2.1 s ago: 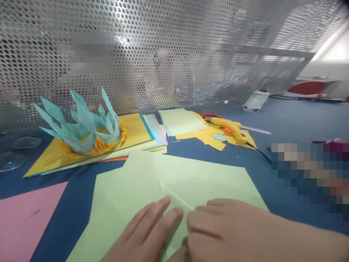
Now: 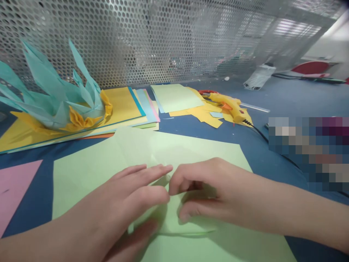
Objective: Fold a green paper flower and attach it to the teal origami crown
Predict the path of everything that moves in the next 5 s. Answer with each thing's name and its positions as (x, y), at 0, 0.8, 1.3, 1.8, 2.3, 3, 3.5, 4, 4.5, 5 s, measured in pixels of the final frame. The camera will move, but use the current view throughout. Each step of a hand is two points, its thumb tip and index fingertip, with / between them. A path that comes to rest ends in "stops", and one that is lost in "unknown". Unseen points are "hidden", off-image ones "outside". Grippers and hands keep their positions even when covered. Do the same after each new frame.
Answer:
folded light green paper: (173, 207) (170, 190) (171, 185) (173, 188) (173, 188) (175, 188) (172, 189) (173, 190) (170, 191) (167, 189)
left hand: (145, 215)/(173, 206) (143, 207)/(175, 190) (134, 213)/(179, 196) (132, 221)/(182, 207) (144, 217)/(184, 209) (148, 209)/(176, 209) (139, 213)/(176, 212) (150, 207)/(174, 194) (139, 221)/(178, 214) (125, 252)/(160, 257)
right hand: (178, 215)/(177, 204) (191, 184)/(183, 208) (191, 198)/(186, 204) (193, 193)/(188, 208) (197, 200)/(188, 211) (197, 195)/(184, 209) (202, 189)/(181, 221) (202, 188)/(180, 218) (197, 192)/(182, 213) (198, 192)/(185, 217)

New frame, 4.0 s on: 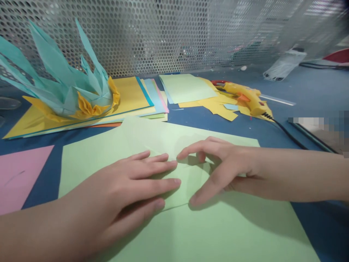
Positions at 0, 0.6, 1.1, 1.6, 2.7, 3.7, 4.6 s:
folded light green paper: (183, 182) (179, 183) (176, 180) (177, 181) (178, 184) (174, 188) (179, 223)
left hand: (158, 198)/(184, 187) (146, 210)/(187, 207) (133, 240)/(168, 249) (160, 221)/(163, 218) (157, 203)/(166, 213) (159, 197)/(165, 187) (160, 220)/(160, 249)
right hand: (214, 183)/(190, 211) (209, 186)/(193, 206) (210, 186)/(196, 211) (216, 193)/(199, 181) (184, 229)/(171, 176) (189, 181)/(196, 204) (190, 223)/(195, 228)

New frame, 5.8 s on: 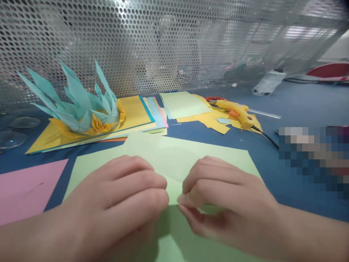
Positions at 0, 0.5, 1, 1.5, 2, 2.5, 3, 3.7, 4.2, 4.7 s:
folded light green paper: (173, 193) (168, 184) (179, 205) (179, 211) (174, 216) (173, 209) (172, 213) (171, 209) (172, 208) (172, 205)
left hand: (148, 198)/(170, 216) (152, 178)/(154, 172) (161, 195)/(158, 142) (166, 194)/(165, 188) (172, 205)/(173, 217) (162, 196)/(162, 203) (169, 203)/(168, 208) (167, 200)/(157, 215) (166, 196)/(151, 212) (164, 190)/(149, 203)
right hand: (183, 201)/(190, 223) (187, 190)/(197, 199) (192, 207)/(158, 155) (170, 204)/(170, 179) (171, 210)/(180, 209) (178, 202)/(176, 202) (178, 204)/(180, 206) (181, 198)/(183, 202) (176, 197)/(192, 204) (177, 195)/(188, 202)

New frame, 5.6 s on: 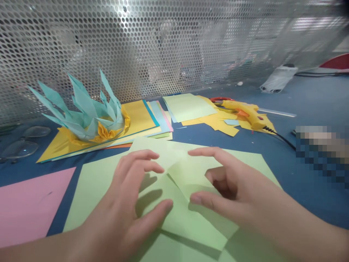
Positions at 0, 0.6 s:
folded light green paper: (188, 207) (191, 217)
left hand: (161, 192)/(163, 177) (167, 228)/(185, 217)
right hand: (189, 190)/(186, 158) (210, 201)/(208, 214)

